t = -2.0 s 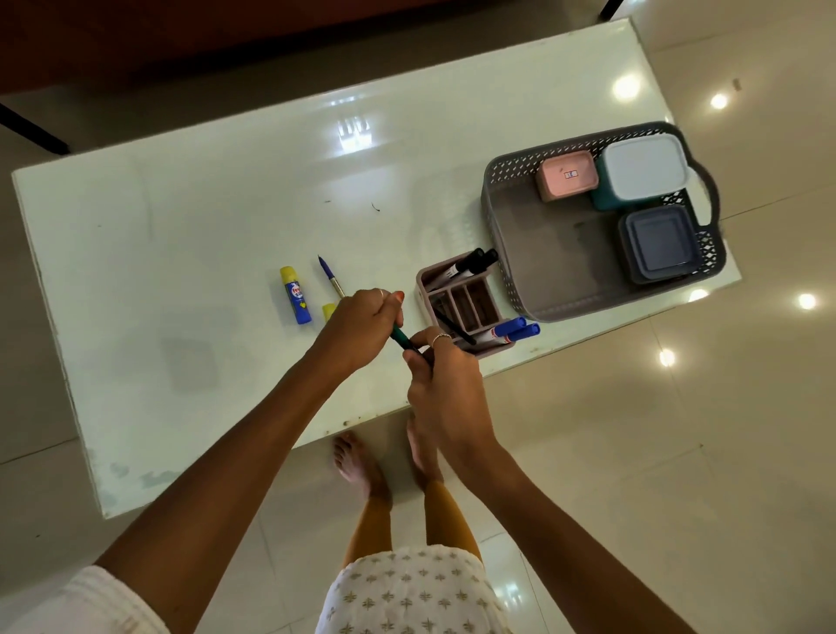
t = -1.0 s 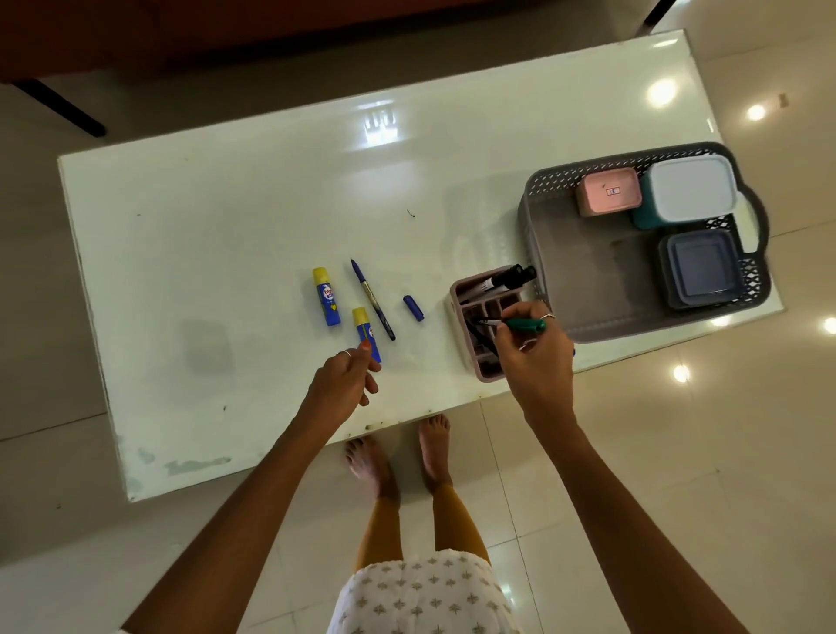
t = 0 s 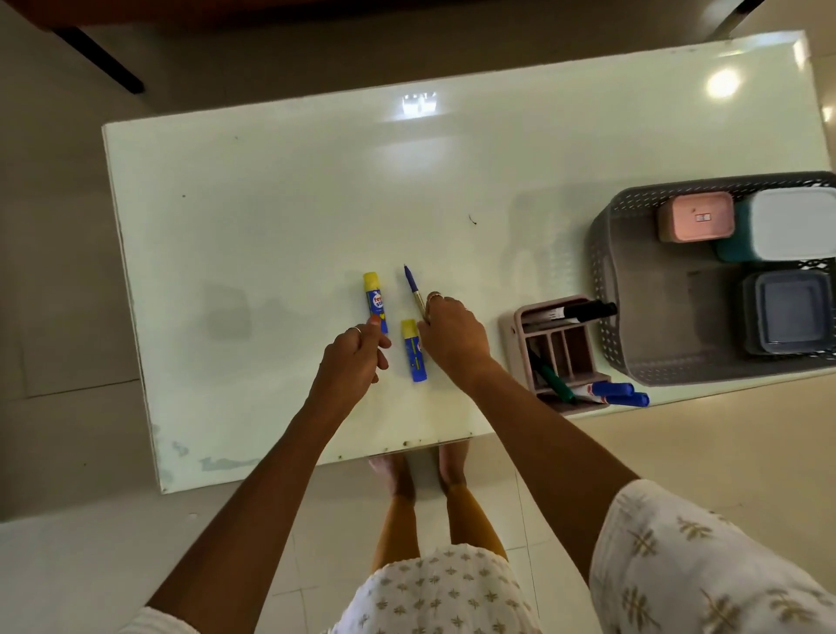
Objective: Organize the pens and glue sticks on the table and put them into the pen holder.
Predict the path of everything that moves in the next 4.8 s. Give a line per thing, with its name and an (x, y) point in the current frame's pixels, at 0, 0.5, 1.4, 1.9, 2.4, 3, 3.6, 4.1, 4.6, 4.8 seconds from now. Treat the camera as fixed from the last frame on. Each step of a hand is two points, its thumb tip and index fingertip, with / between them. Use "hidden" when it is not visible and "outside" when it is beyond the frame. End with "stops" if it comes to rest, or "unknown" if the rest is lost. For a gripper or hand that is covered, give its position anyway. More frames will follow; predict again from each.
blue ballpoint pen: (419, 302) (438, 298) (501, 402) (500, 400) (487, 412) (479, 399) (487, 396) (609, 364) (560, 359) (558, 373)
blue pen cap: hidden hidden (460, 331) (472, 331) (461, 337) (473, 361) (500, 361) (641, 372) (612, 379) (601, 382)
left hand: (370, 314)/(385, 341) (384, 308)/(400, 334) (465, 324)/(449, 312) (470, 318)/(471, 309) (453, 326)/(456, 316) (470, 337)/(473, 334) (512, 325)/(515, 324) (452, 335)/(460, 336) (380, 343)/(394, 340) (366, 340)/(381, 337)
right hand: (425, 316)/(430, 306) (440, 320)/(444, 303) (490, 423)/(501, 414) (498, 424)/(505, 407) (487, 436)/(493, 418) (474, 410)/(482, 384) (480, 398)/(482, 395) (589, 357)/(591, 363) (575, 354)/(574, 346) (581, 352)/(584, 348)

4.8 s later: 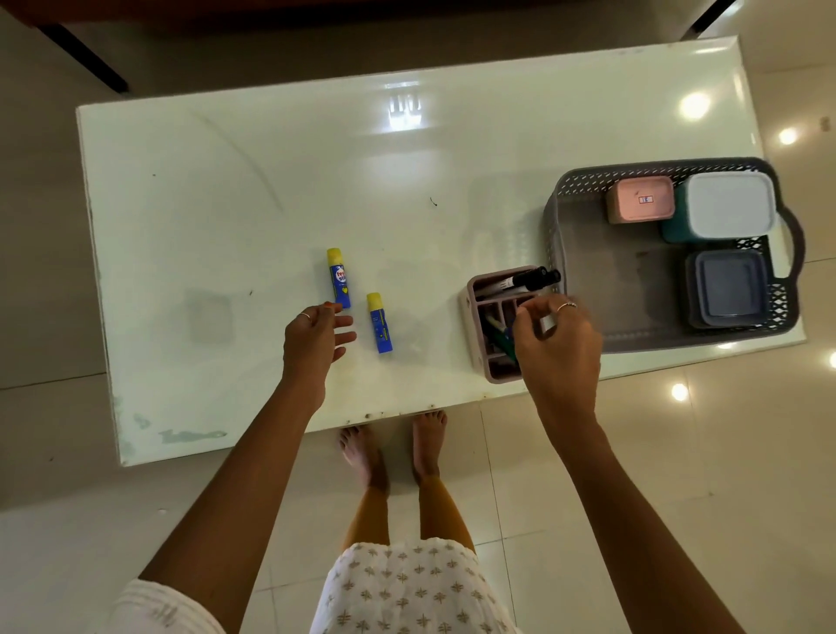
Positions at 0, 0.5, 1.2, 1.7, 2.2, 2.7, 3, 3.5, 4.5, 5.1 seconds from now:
blue pen cap: (543, 340) (522, 350) stops
blue glue stick with yellow cap: (379, 322) (379, 322) (369, 325) (446, 363) (570, 307) (518, 313) (516, 336) stops
blue glue stick with yellow cap and logo: (338, 278) (338, 278) (338, 278) (338, 278) (338, 278) (338, 278) (338, 278) (338, 278) (451, 281) (548, 318)
left hand: (325, 305)/(341, 306) (293, 309)/(311, 309) (299, 320)/(317, 320) (343, 336)/(357, 336) (379, 351)/(389, 350) (370, 352)/(383, 351) (352, 352)/(364, 351) (298, 319)/(312, 321) (327, 331)/(339, 332) (360, 354)/(371, 353)
right hand: (522, 309)/(526, 306) (375, 317)/(380, 295) (387, 344)/(384, 304) (444, 349)/(457, 330) (579, 296)/(582, 286) (527, 308)/(524, 301) (548, 285)/(539, 278) (354, 285)/(349, 257) (469, 269)/(470, 257) (548, 311)/(551, 306)

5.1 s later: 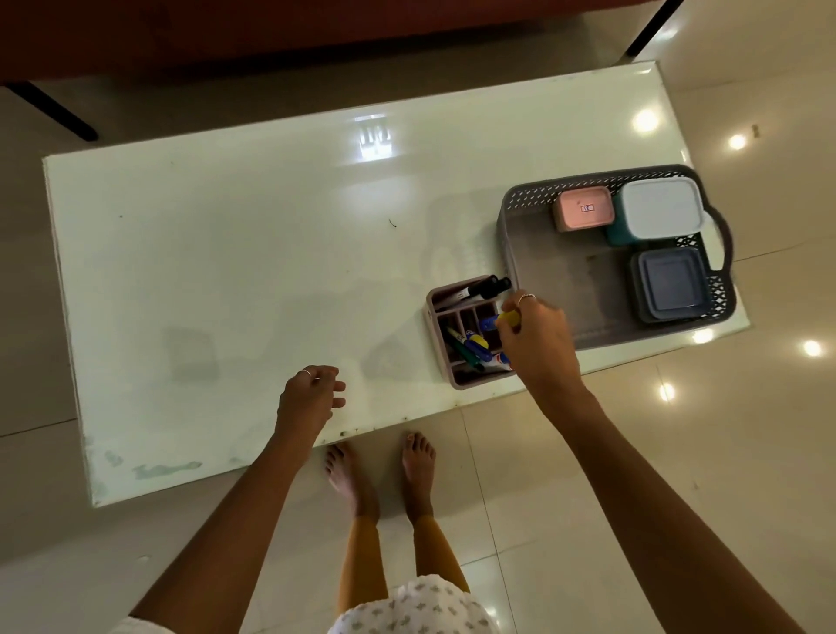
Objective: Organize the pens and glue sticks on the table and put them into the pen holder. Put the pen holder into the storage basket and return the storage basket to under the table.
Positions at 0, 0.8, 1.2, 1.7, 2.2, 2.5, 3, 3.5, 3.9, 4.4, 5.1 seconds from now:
blue glue stick with yellow cap and logo: (500, 322) (494, 325) (505, 339) stops
pink compartment pen holder: (470, 331) (470, 331) (470, 331) (467, 332) (451, 350) (459, 350) (555, 300) (518, 320) (512, 321) (491, 322) (491, 322)
gray perforated storage basket: (614, 258) (614, 258) (614, 258) (614, 258) (614, 258) (614, 258) (614, 258) (614, 258) (614, 258) (614, 258) (572, 269)
left hand: (328, 372)/(340, 370) (340, 383)/(351, 381) (356, 369)/(365, 368) (442, 298)/(438, 278) (437, 309)/(437, 302) (451, 292)/(452, 288) (575, 223)/(592, 214) (557, 244)/(568, 236) (561, 240)/(568, 230) (542, 271)/(500, 243) (483, 295)/(458, 276)
right hand: (500, 315)/(502, 311) (493, 318)/(498, 312) (525, 335)/(526, 335) (495, 385)/(520, 380) (496, 384)/(498, 368) (514, 382)/(519, 365) (639, 320)/(650, 307) (614, 323)/(617, 308) (613, 332)/(606, 320) (737, 252)/(760, 228) (699, 248)/(680, 239)

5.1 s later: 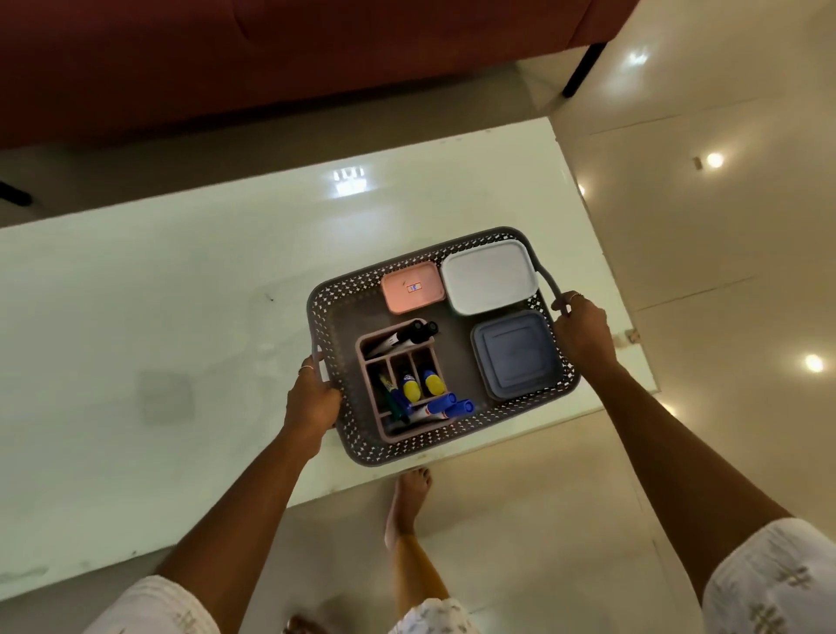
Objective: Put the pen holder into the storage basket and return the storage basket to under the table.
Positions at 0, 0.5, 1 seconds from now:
gray perforated storage basket: (441, 344) (244, 493) outside
left hand: (342, 377)/(325, 354) (128, 579)/(114, 538) outside
right hand: (568, 320)/(554, 308) (383, 437)/(372, 416) outside

